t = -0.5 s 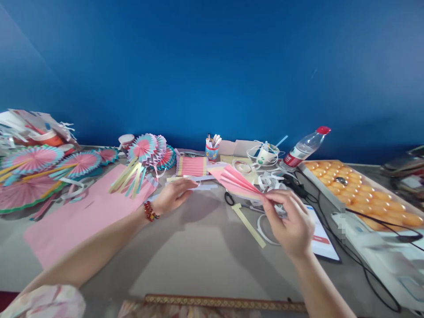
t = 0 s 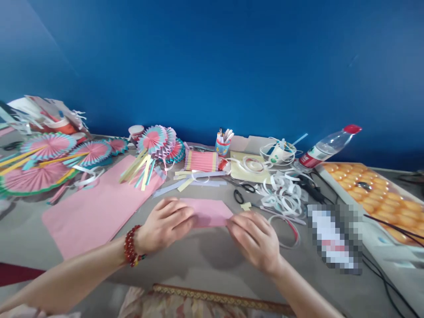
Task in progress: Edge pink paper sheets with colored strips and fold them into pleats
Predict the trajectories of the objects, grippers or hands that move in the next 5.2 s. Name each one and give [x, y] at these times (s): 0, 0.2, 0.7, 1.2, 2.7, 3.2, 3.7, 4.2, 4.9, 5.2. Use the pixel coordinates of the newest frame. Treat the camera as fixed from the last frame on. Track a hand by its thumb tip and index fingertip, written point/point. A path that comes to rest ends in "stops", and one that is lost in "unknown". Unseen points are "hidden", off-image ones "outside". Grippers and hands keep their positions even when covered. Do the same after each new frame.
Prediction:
left hand: [191, 220]/[200, 221] [187, 230]/[198, 223] [187, 241]/[191, 243] [189, 234]/[190, 238] [190, 230]/[185, 235] [190, 231]/[185, 236] [185, 233]/[195, 234] [185, 233]/[200, 234] stops
right hand: [234, 228]/[225, 227] [230, 238]/[222, 239] [226, 248]/[223, 253] [218, 239]/[219, 245] [214, 233]/[213, 234] [214, 233]/[214, 234] [215, 233]/[216, 235] [218, 234]/[217, 237] stops

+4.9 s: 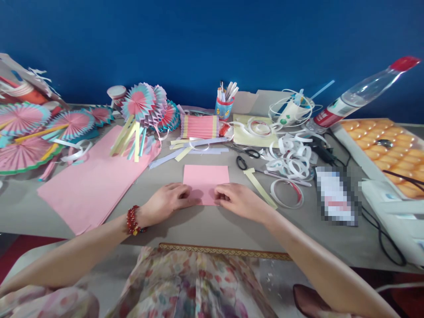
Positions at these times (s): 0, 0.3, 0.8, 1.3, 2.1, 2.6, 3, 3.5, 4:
left hand: [187, 200]/[200, 201] [187, 200]/[200, 201] [186, 200]/[199, 202] [186, 200]/[199, 201] [188, 206]/[205, 205] [182, 207]/[205, 204] [179, 229]/[195, 203] [174, 225]/[189, 205] [174, 222]/[188, 204]
right hand: [220, 199]/[219, 203] [221, 199]/[220, 202] [228, 199]/[232, 202] [228, 200]/[232, 202] [228, 205]/[218, 203] [228, 210]/[217, 205] [234, 216]/[225, 206] [236, 216]/[226, 205] [243, 214]/[227, 203]

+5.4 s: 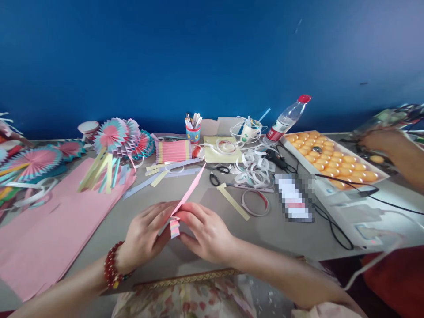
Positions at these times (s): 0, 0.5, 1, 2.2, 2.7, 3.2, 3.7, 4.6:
left hand: [169, 223]/[181, 210] [170, 216]/[183, 205] [173, 219]/[187, 206] [173, 220]/[188, 209] [173, 222]/[190, 209] [178, 225]/[191, 208] [178, 219]/[191, 205] [176, 216]/[190, 203]
right hand: [179, 233]/[173, 219] [188, 223]/[182, 213] [186, 225]/[181, 214] [185, 226]/[181, 216] [185, 228]/[184, 221] [181, 237]/[181, 222] [182, 228]/[186, 223] [186, 221]/[184, 222]

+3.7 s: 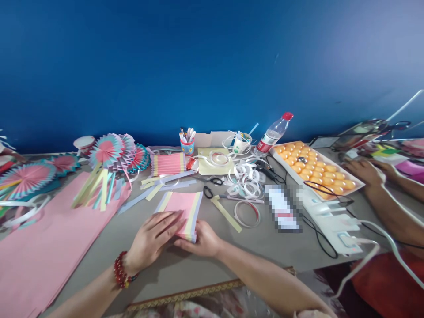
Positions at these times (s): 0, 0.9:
right hand: [176, 245]/[180, 238] [180, 236]/[179, 237]

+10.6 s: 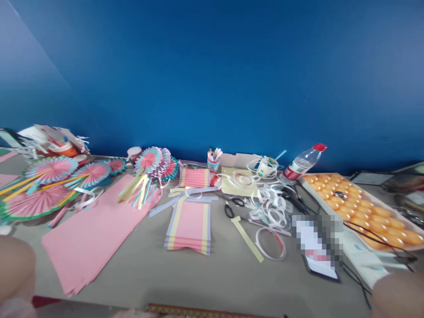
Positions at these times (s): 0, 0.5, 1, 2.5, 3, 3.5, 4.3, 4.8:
pink paper sheet with yellow and lavender edges: [189, 224] [189, 224] [189, 224] [198, 223] [200, 226] [200, 224] [200, 221] [200, 220]

